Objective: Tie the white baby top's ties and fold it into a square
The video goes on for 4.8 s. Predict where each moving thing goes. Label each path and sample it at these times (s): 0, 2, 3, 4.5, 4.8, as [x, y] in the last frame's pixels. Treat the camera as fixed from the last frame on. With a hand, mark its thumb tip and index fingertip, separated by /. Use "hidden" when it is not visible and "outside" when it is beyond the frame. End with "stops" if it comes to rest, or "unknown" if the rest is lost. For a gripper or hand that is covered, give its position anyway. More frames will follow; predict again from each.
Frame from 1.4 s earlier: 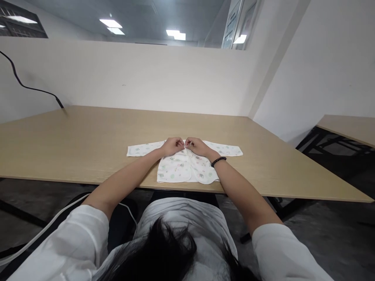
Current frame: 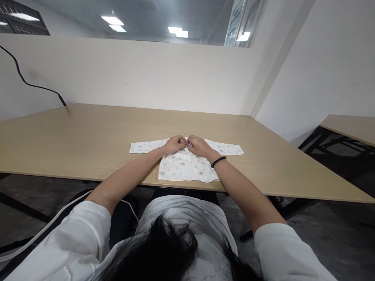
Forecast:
left hand: [187, 146]/[185, 145] [182, 147]/[184, 147] [186, 155]/[184, 154] stops
right hand: [189, 146]/[187, 146] [190, 148]/[189, 151] [190, 152]/[189, 154] stops

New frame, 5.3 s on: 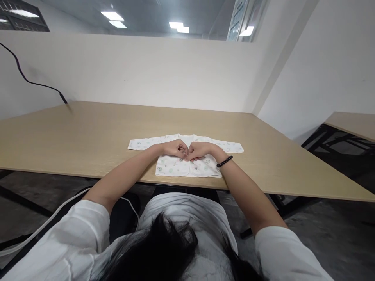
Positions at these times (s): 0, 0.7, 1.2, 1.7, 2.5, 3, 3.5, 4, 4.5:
white printed baby top: [187, 158] [189, 158] [188, 158] [188, 159] [188, 159] [187, 157] [189, 154] [189, 157] [182, 126]
left hand: [186, 160]/[185, 160] [188, 162]/[186, 160] [187, 162]/[186, 160] [187, 159]/[184, 158] [185, 161]/[184, 159] [185, 146]/[182, 136] [168, 140]/[165, 137] [153, 145]/[154, 147] [146, 123]/[150, 126]
right hand: [186, 164]/[194, 162] [193, 160]/[194, 160] [192, 162]/[192, 160] [187, 162]/[191, 160] [190, 163]/[195, 158] [186, 146]/[185, 141] [208, 140]/[209, 139] [219, 147]/[215, 148] [211, 132]/[209, 132]

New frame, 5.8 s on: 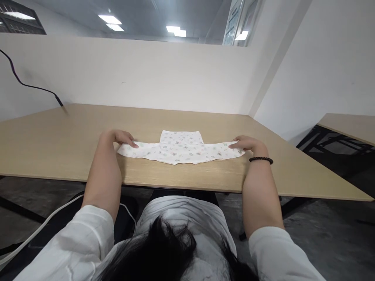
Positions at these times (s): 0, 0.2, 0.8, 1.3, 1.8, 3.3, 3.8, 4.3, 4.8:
white printed baby top: [182, 148] [182, 147] [179, 147] [182, 148] [181, 148] [184, 153] [185, 164] [186, 173] [187, 150]
left hand: [138, 148]/[135, 148] [141, 140]/[140, 138] [152, 125]/[150, 124] [166, 129]/[166, 125] [172, 137]/[174, 132] [169, 187]/[174, 163] [159, 187]/[171, 177] [154, 185]/[166, 185] [168, 145]/[168, 146]
right hand: [228, 149]/[230, 145] [226, 136]/[226, 130] [188, 140]/[186, 137] [191, 137]/[190, 141] [186, 149]/[188, 142] [196, 176]/[190, 160] [215, 193]/[206, 175] [222, 190]/[211, 185] [210, 143]/[207, 146]

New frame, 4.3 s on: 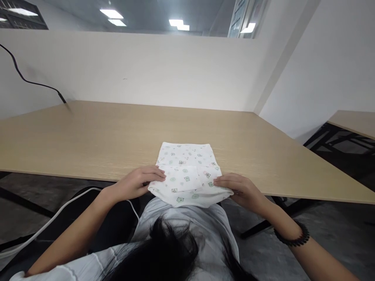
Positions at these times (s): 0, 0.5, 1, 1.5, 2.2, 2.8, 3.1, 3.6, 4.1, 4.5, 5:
white printed baby top: [188, 173] [189, 149] stops
left hand: [155, 184]/[167, 184] [170, 144]/[169, 144] [169, 147]/[165, 138] [170, 144]/[172, 136] [164, 144]/[164, 145] [164, 144]/[164, 141] [164, 144]/[164, 142] [175, 140]/[175, 134] [186, 144]/[181, 138] [183, 146]/[174, 135] [187, 146]/[186, 139]
right hand: [225, 190]/[213, 186] [213, 142]/[210, 145] [207, 147]/[210, 150] [208, 142]/[206, 138] [210, 145]/[211, 148] [210, 145]/[211, 140] [209, 146]/[208, 144] [204, 139]/[204, 131] [185, 144]/[192, 138] [193, 143]/[202, 138] [183, 142]/[188, 138]

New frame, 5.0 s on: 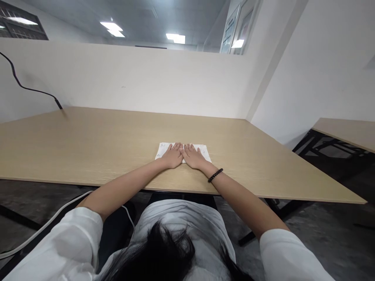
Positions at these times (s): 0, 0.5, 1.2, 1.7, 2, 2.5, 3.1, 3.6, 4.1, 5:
white printed baby top: [183, 154] [183, 154] [183, 153] [183, 150] [183, 151] [180, 151] [184, 209] [187, 225] [191, 223] [189, 219]
left hand: [184, 151]/[183, 144] [176, 150]/[172, 143] [163, 148]/[160, 149] [165, 141]/[161, 138] [161, 145]/[162, 138] [169, 143]/[172, 137] [181, 214]/[181, 209] [182, 216]/[190, 213] [188, 222]/[185, 224] [188, 219]/[194, 223]
right hand: [180, 147]/[184, 144] [188, 148]/[197, 144] [202, 150]/[205, 153] [203, 146]/[205, 141] [204, 147]/[205, 142] [188, 150]/[186, 144] [185, 213]/[189, 214] [191, 213]/[190, 216] [200, 211]/[197, 213] [193, 225]/[195, 222]

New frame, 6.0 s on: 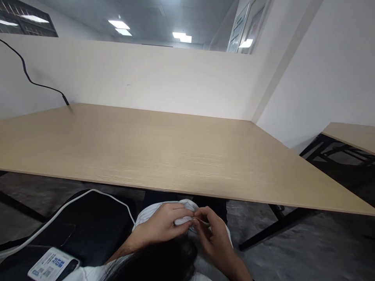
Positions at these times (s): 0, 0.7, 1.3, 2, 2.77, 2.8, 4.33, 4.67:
white printed baby top: [190, 223] [189, 223] [195, 216] [191, 222] [194, 228] [194, 228] [190, 227] [189, 225]
left hand: [191, 224]/[196, 223] [188, 223]/[194, 221] [169, 201]/[169, 203] [182, 219]/[185, 221] [191, 220]/[196, 217] [191, 220]/[196, 219] [162, 210]/[166, 204] [170, 217]/[173, 216]
right hand: [196, 222]/[194, 221] [200, 227]/[192, 225] [231, 215]/[228, 210] [198, 216]/[191, 204] [197, 221]/[197, 225] [198, 221]/[198, 226] [225, 215]/[220, 218] [199, 223]/[202, 229]

